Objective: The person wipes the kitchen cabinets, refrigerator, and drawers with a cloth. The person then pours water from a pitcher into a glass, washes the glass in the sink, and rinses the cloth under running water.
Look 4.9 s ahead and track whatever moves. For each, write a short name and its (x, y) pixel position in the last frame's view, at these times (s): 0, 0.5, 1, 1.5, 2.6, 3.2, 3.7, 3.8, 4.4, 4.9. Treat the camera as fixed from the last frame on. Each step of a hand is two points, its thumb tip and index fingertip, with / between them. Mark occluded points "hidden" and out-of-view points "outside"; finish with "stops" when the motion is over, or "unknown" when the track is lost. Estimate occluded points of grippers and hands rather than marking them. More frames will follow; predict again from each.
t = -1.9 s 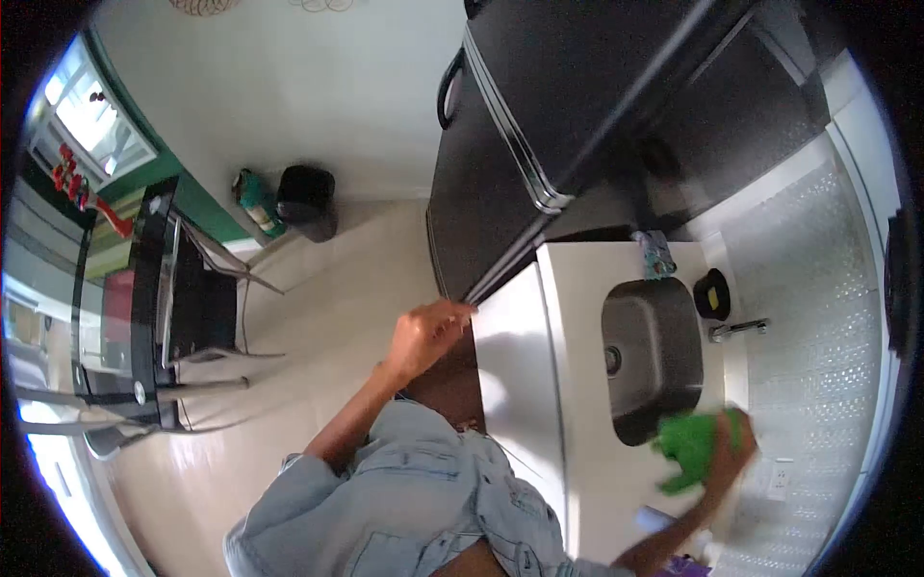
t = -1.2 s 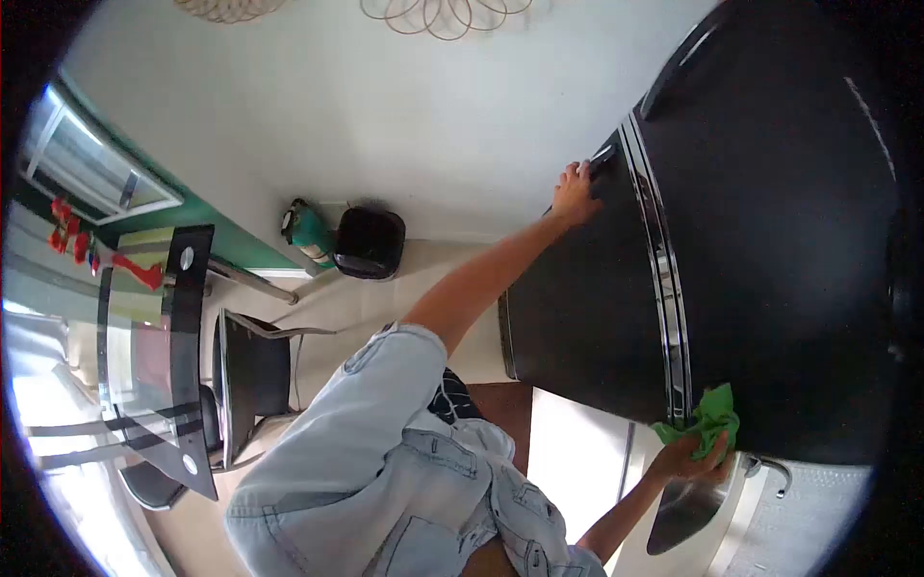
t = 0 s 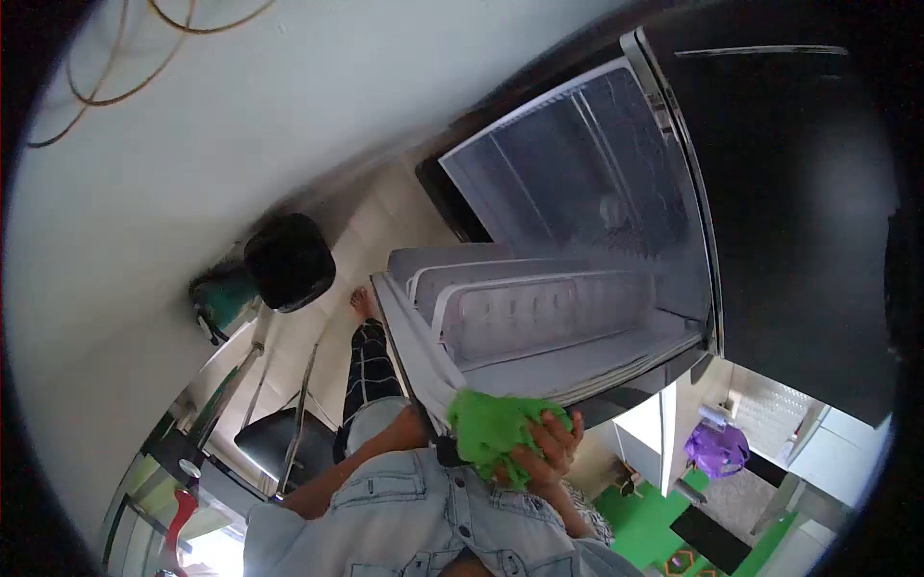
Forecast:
green cleaning cloth: (498, 428) (696, 353) (697, 353) (672, 354) (597, 439) (618, 443) (598, 444) (595, 435) (607, 381) (487, 389)
black lower refrigerator door: (534, 332) (524, 371) (529, 380) (526, 351) (526, 369) (542, 344) (524, 350) (507, 360) (498, 301) (503, 217)
translucent pitcher with white lid: (603, 215) (603, 215) (603, 215) (603, 215) hidden hidden (528, 230) (503, 234) (309, 261) (390, 354)
left hand: (446, 436)/(460, 411) (449, 461)/(470, 442) (437, 464)/(461, 449) (441, 429)/(464, 415) (565, 257)/(562, 251) (559, 221)/(556, 215) (502, 226)/(501, 216) (467, 232)/(467, 221) (225, 272)/(212, 275) (316, 326)/(314, 308)
right hand: (500, 459)/(507, 450) (695, 371)/(701, 358) (699, 362)/(702, 348) (677, 368)/(686, 352) (598, 472)/(625, 456) (618, 466)/(621, 463) (611, 464)/(622, 457) (608, 467)/(625, 461) (616, 425)/(636, 429) (506, 404)/(523, 398)

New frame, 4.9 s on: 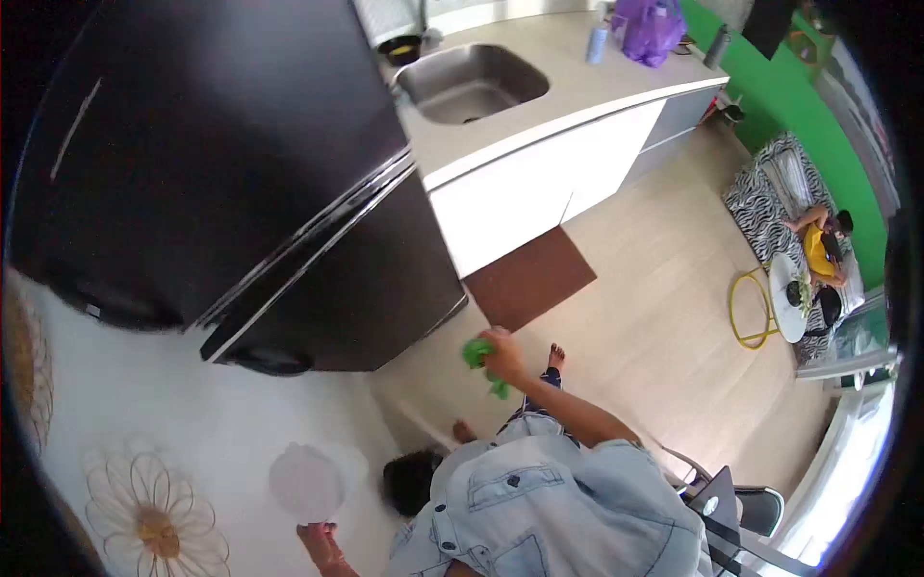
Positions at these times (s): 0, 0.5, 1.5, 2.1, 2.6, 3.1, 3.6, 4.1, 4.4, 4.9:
green cleaning cloth: (484, 362) (603, 75) (609, 63) stops
translucent pitcher with white lid: (315, 482) (548, 160) (579, 39) stops
gray kitchen drawer: (681, 114) (681, 114) (681, 114) (682, 112) (699, 130) (702, 140) (697, 140) (686, 115) (681, 122) (681, 122)
clear drinking glass: hidden hidden hidden hidden (691, 104) (689, 127) (717, 77) (689, 89) (691, 61) (638, 46)
left hand: (306, 506)/(305, 502) (528, 165)/(520, 167) (626, 38)/(621, 26) (693, 110)/(683, 93) (717, 133)/(707, 115) (725, 142)/(717, 128) (718, 140)/(709, 126) (690, 121)/(682, 113) (639, 97)/(629, 99) (564, 17)/(557, 31)
right hand: (485, 355)/(480, 338) (623, 58)/(631, 47) (698, 106)/(692, 93) (706, 104)/(698, 89) (729, 121)/(721, 111) (692, 140)/(679, 131) (721, 85)/(708, 84) (704, 106)/(683, 108) (700, 83)/(675, 70) (648, 71)/(624, 53)

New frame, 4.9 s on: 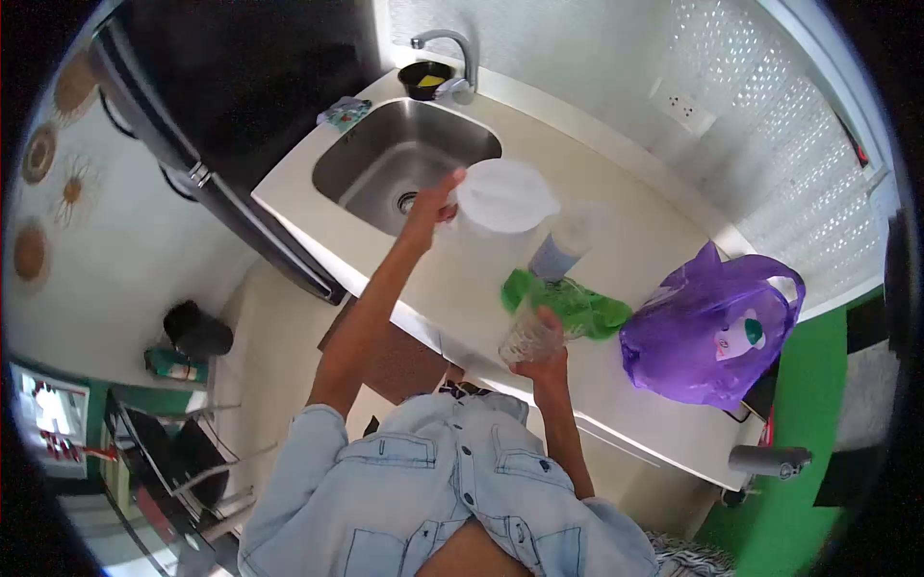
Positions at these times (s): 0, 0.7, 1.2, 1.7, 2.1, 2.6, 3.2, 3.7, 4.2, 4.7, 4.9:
translucent pitcher with white lid: (495, 219) (424, 147) (441, 155) (440, 162) (435, 167) (426, 168) (428, 156) (431, 140) (434, 130) stops
clear drinking glass: (536, 329) (480, 233) (482, 210) stops
left hand: (456, 173)/(466, 189) (415, 108)/(385, 119) (442, 122)/(411, 126) (458, 136)/(414, 127) (457, 146)/(420, 136) (464, 150)/(424, 137) (480, 150)/(438, 125) (486, 142)/(443, 109) (488, 138)/(446, 98) (491, 142)/(450, 98) (495, 145)/(454, 99)
right hand: (512, 371)/(539, 315) (458, 268)/(490, 236) (501, 254)/(513, 229) (472, 178)/(478, 157) (474, 185)/(478, 161) (476, 191)/(477, 169) (482, 186)/(487, 168) (486, 176)/(491, 156) (484, 174)/(490, 150) stops

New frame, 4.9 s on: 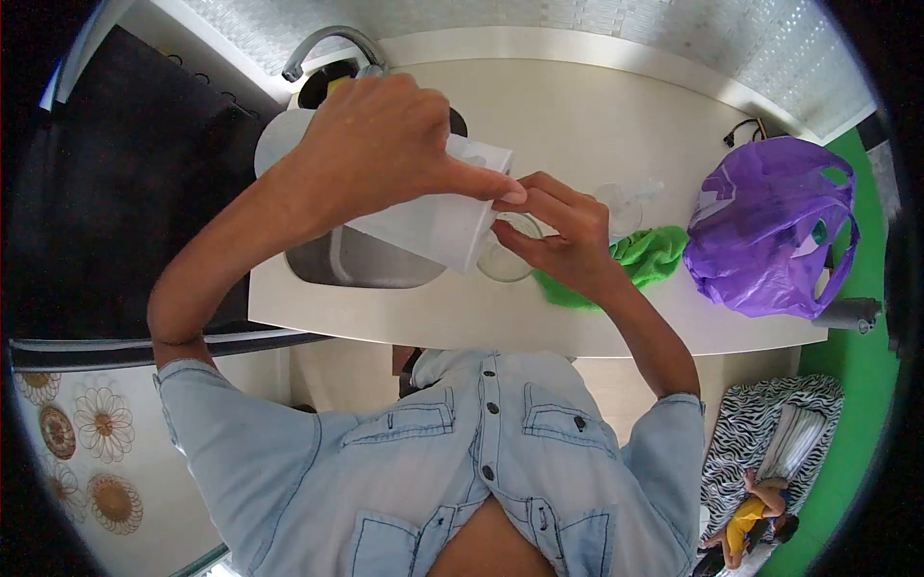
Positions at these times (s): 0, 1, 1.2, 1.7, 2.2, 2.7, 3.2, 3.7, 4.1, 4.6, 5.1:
translucent pitcher with white lid: (397, 195) (394, 177) (392, 175) (384, 166) (382, 166) (383, 166) (378, 169) (376, 171) (378, 173) stops
left hand: (498, 205)/(395, 163) (512, 201)/(403, 139) (512, 198)/(403, 137) (516, 191)/(397, 124) (517, 194)/(396, 125) (525, 199)/(409, 123) (525, 206)/(407, 122) (529, 205)/(405, 125) (521, 210)/(406, 128) (517, 212)/(395, 133) (521, 217)/(401, 136)
right hand: (503, 228)/(500, 200) (505, 218)/(509, 195) (505, 217)/(512, 195) (504, 208)/(517, 187) (501, 210)/(514, 190) (506, 209)/(521, 194) (504, 214)/(520, 195) (504, 214)/(520, 196) (504, 215)/(516, 198) stops

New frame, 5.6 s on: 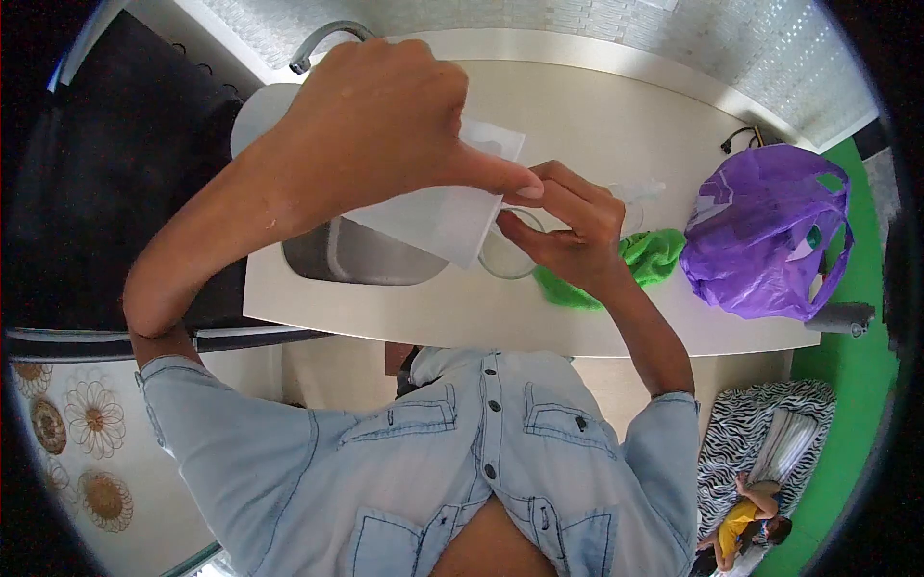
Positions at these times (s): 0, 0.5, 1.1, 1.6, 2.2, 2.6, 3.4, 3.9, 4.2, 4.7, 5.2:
black lower refrigerator door: (257, 338) (257, 338) (257, 338) (257, 338) (226, 341) (201, 380) (248, 436) (274, 433) (276, 412) (261, 425) (216, 414)
translucent pitcher with white lid: (390, 179) (385, 202) (279, 290) (227, 503) (222, 536) (170, 491) (210, 355) (300, 286) (283, 291) (254, 298) hidden
left hand: (510, 195)/(393, 138) (384, 157)/(354, 169) (235, 287)/(264, 297) (225, 514)/(247, 512) (238, 555)/(249, 553) (178, 508)/(189, 509) (198, 354)/(209, 350) (283, 283)/(285, 284) (281, 301)/(283, 301) (258, 315)/(264, 316) (243, 442)/(245, 442)
right hand: (507, 215)/(515, 194) (451, 199)/(438, 177) (262, 283)/(269, 256) (174, 454)/(179, 446) (151, 342)/(163, 326) (181, 428)/(187, 419) (243, 513)/(247, 508) (278, 522)/(286, 521) (287, 513)/(295, 513) (282, 511)/(287, 507) (222, 470)/(221, 458)

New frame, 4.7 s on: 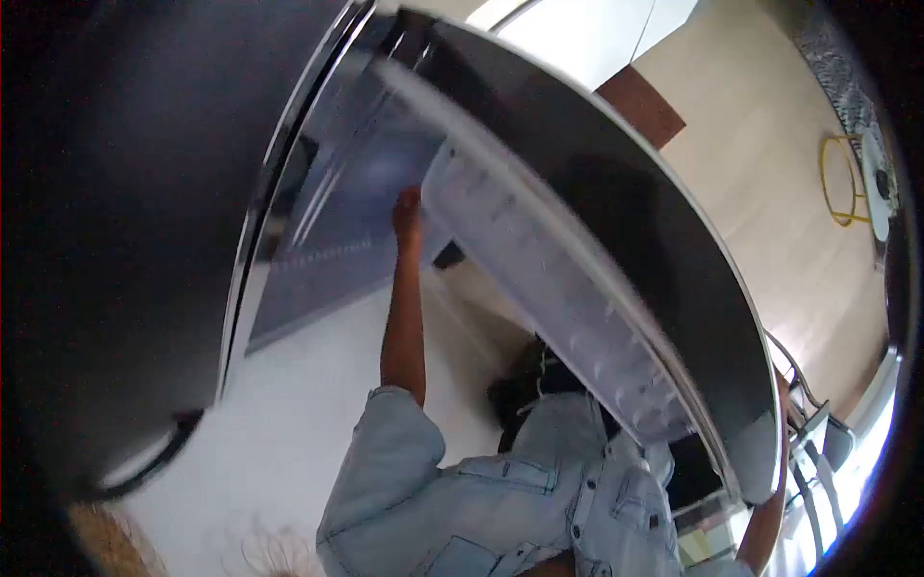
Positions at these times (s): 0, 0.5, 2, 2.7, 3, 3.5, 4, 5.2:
black lower refrigerator door: (592, 260) (495, 313) (446, 31) stops
left hand: (413, 197)/(421, 194) (518, 422)/(520, 421) outside outside outside outside outside outside
right hand: (735, 382)/(736, 363) (565, 463)/(548, 443) outside outside outside outside outside outside

